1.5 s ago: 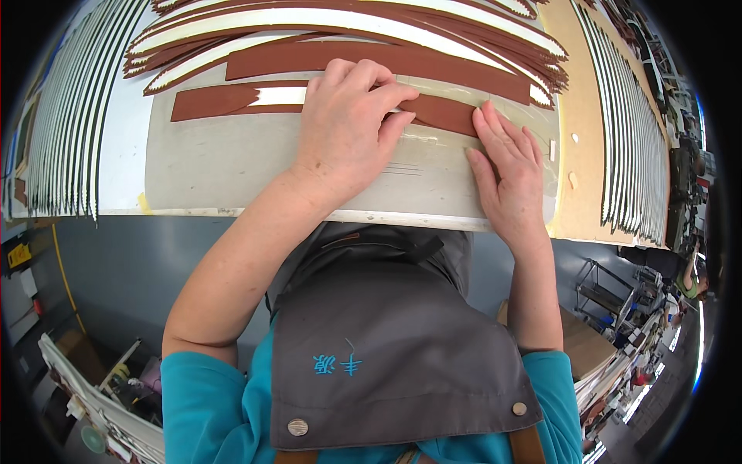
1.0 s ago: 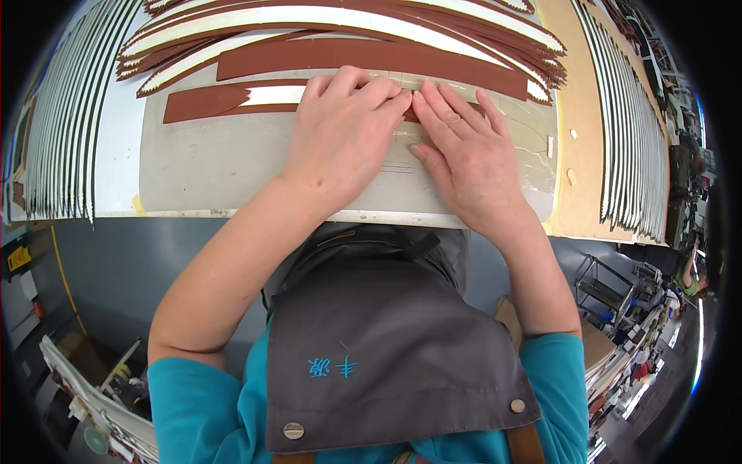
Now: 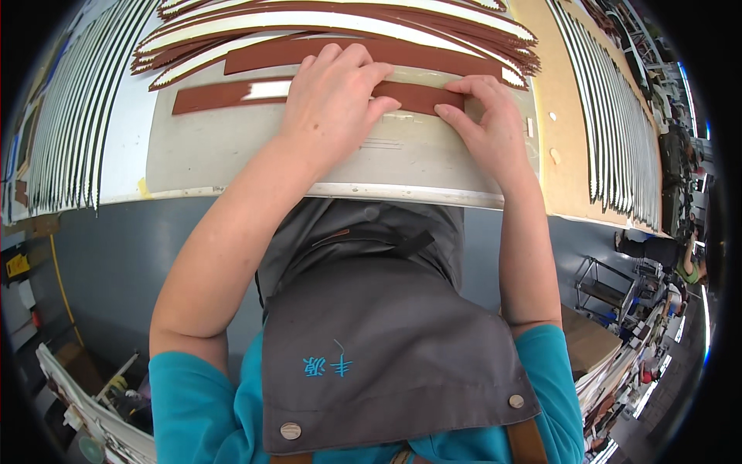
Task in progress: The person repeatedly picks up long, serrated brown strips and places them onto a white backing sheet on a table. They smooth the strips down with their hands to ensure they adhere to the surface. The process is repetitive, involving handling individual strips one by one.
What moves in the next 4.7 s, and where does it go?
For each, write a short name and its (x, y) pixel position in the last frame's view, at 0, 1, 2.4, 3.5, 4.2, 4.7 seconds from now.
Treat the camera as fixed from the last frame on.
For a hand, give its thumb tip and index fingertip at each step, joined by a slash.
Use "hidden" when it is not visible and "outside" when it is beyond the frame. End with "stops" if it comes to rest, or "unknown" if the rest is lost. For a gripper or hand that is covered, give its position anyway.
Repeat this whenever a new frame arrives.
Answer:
brown leather strip with both ends folded: (319, 92) (341, 97) (328, 95) (333, 91) (360, 118) (391, 128)
left hand: (387, 98)/(383, 80) (422, 129)/(434, 113) (391, 124)/(410, 103) (420, 105)/(425, 89) (448, 98)/(430, 116) (416, 107)/(397, 119)
right hand: (444, 106)/(453, 85) (442, 136)/(446, 117) (447, 128)/(445, 108) (451, 132)/(457, 100) (485, 96)/(474, 118) (452, 105)/(447, 116)

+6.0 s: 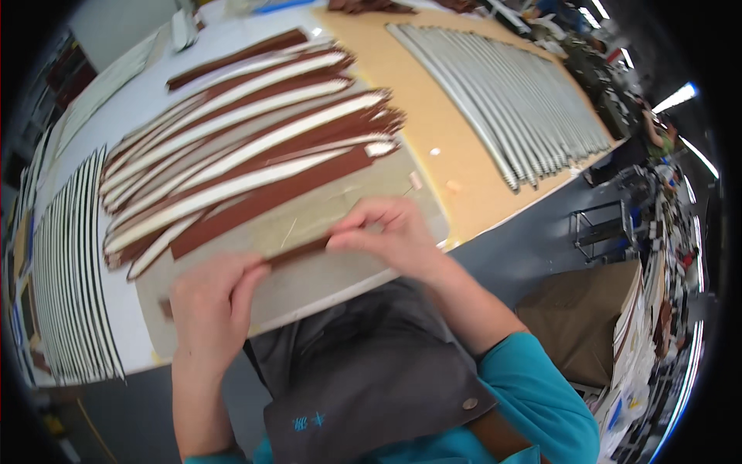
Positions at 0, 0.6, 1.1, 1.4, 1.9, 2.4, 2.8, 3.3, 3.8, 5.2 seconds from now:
brown leather strip with both ends folded: (278, 259) (255, 264) (255, 243) (259, 239) (256, 240) (252, 247) (256, 241) (259, 240) (259, 240) (236, 246)
small yellow chalk piece: (453, 186) (453, 186) (453, 186) (453, 186) (453, 186) (453, 186) (453, 186) (453, 186) (453, 186) (298, 213)
left hand: (257, 272)/(256, 262) (266, 276)/(288, 243) (282, 251)/(292, 225) (287, 249)/(297, 223) (284, 248)/(294, 223) (271, 258)/(279, 238) (264, 258)/(277, 236) (264, 256)/(275, 236) (263, 255)/(275, 236) (274, 247)/(283, 227)
right hand: (333, 243)/(333, 236) (364, 254)/(351, 230) (357, 245)/(343, 209) (358, 248)/(344, 211) (357, 243)/(345, 210) (361, 241)/(350, 209) (356, 242)/(346, 212) (355, 243)/(346, 211) (355, 242)/(347, 211) (315, 197)/(317, 191)

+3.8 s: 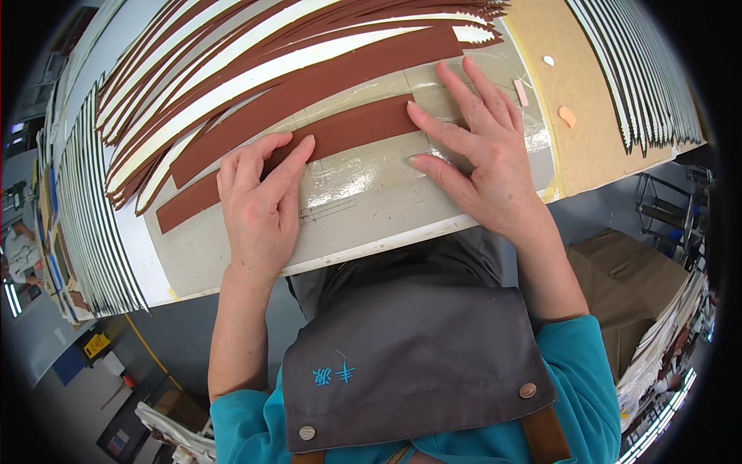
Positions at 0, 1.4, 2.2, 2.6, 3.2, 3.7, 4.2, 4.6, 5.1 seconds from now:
brown leather strip with both ends folded: (284, 151) (215, 200) (187, 223) (191, 221) (194, 220) (191, 222) (202, 215) (196, 221) (202, 211)
small yellow chalk piece: (567, 116) (341, 116) (316, 113) (316, 117) (320, 151) (325, 149) (536, 80) (543, 89) (552, 100)
left hand: (292, 168)/(308, 143) (307, 158)/(319, 130) (312, 155)/(322, 130) (314, 156)/(322, 131) (311, 156)/(315, 132) (311, 156)/(316, 133) (311, 154)/(317, 132) (318, 148)/(322, 129) (314, 156)/(319, 132)
right hand: (422, 159)/(414, 114) (366, 92)/(371, 83) (335, 90)/(345, 85) (335, 88)/(346, 83) (342, 124)/(351, 122) (348, 127)/(357, 127) (541, 70)/(544, 65) (429, 113)/(422, 80) (422, 143)/(395, 99)

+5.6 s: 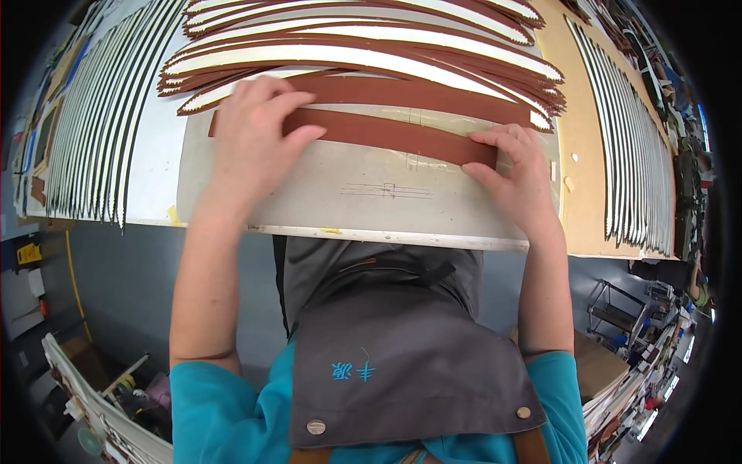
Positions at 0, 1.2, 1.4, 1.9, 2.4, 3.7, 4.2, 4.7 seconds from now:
brown leather strip with both ends folded: (354, 129) (415, 103) (410, 105) (397, 89) (394, 83) stops
serrated brown strip with white lining: hidden hidden hidden (400, 41) (379, 154) (420, 141) (433, 139) (433, 140)
left hand: (309, 131)/(308, 100) (357, 65)/(361, 44) (357, 64)/(358, 44) (357, 28)/(347, 23) (334, 146)/(342, 122) (422, 204)/(442, 167) (422, 192)/(436, 155) (421, 193)/(438, 155)
right hand: (474, 167)/(479, 134) (494, 117)/(508, 105) (491, 130)/(508, 107) (494, 118)/(512, 99) (508, 135)/(548, 73) (508, 204)/(531, 171) (508, 200)/(532, 165) (509, 198)/(531, 168)

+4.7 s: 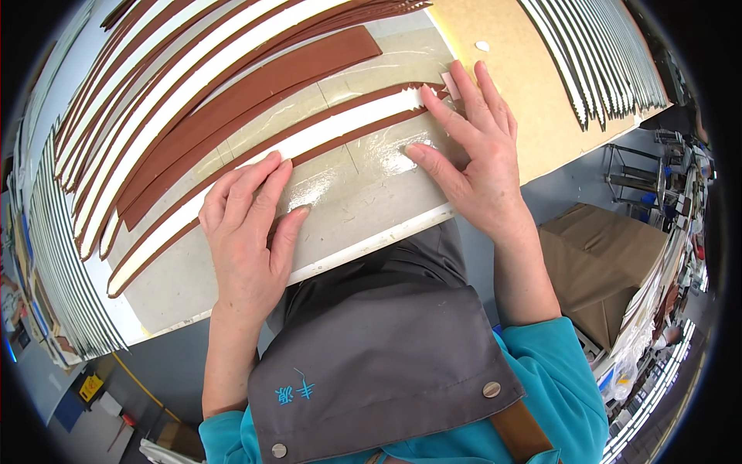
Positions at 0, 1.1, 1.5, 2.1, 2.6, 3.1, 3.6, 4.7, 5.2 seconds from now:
serrated brown strip with white lining: (269, 154) (251, 166) (249, 166) (234, 177) (234, 170) (216, 181) (199, 193) (203, 197) (199, 202)
left hand: (294, 213)/(284, 165) (297, 205)/(291, 169) (278, 171)/(300, 141) (296, 171)/(327, 132) (309, 157)/(333, 129) (311, 152)/(339, 123) (308, 143)/(304, 109) (290, 159)/(304, 128) (265, 173)/(272, 147)
right hand: (412, 150)/(424, 96) (420, 146)/(422, 111) (421, 143)/(422, 108) (428, 129)/(431, 83) (389, 102)/(399, 78) (354, 109)/(354, 104) (353, 131)/(334, 117) (348, 178)/(332, 126) (345, 176)/(329, 126)

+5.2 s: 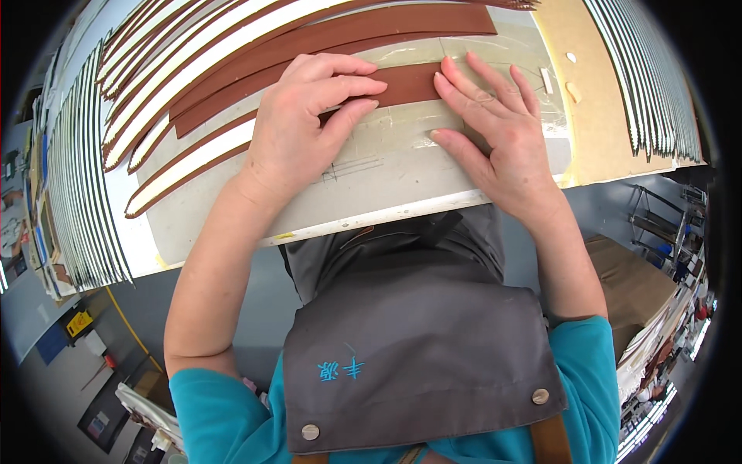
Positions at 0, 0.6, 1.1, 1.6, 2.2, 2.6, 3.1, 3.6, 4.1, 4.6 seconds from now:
left hand: (363, 106)/(379, 83) (364, 109)/(387, 85) (332, 134)/(353, 95) (359, 103)/(351, 73) (356, 119)/(364, 77) (351, 117)/(371, 87) (346, 121)/(361, 91) (326, 136)/(345, 103) (333, 148)/(344, 103) (334, 142)/(338, 98)
right hand: (439, 133)/(439, 81) (430, 135)/(421, 83) (471, 120)/(440, 75) (446, 97)/(439, 57) (454, 133)/(449, 87) (448, 135)/(444, 89) (448, 135)/(444, 92) (456, 132)/(449, 91) (455, 128)/(448, 90) (561, 93)/(564, 71)

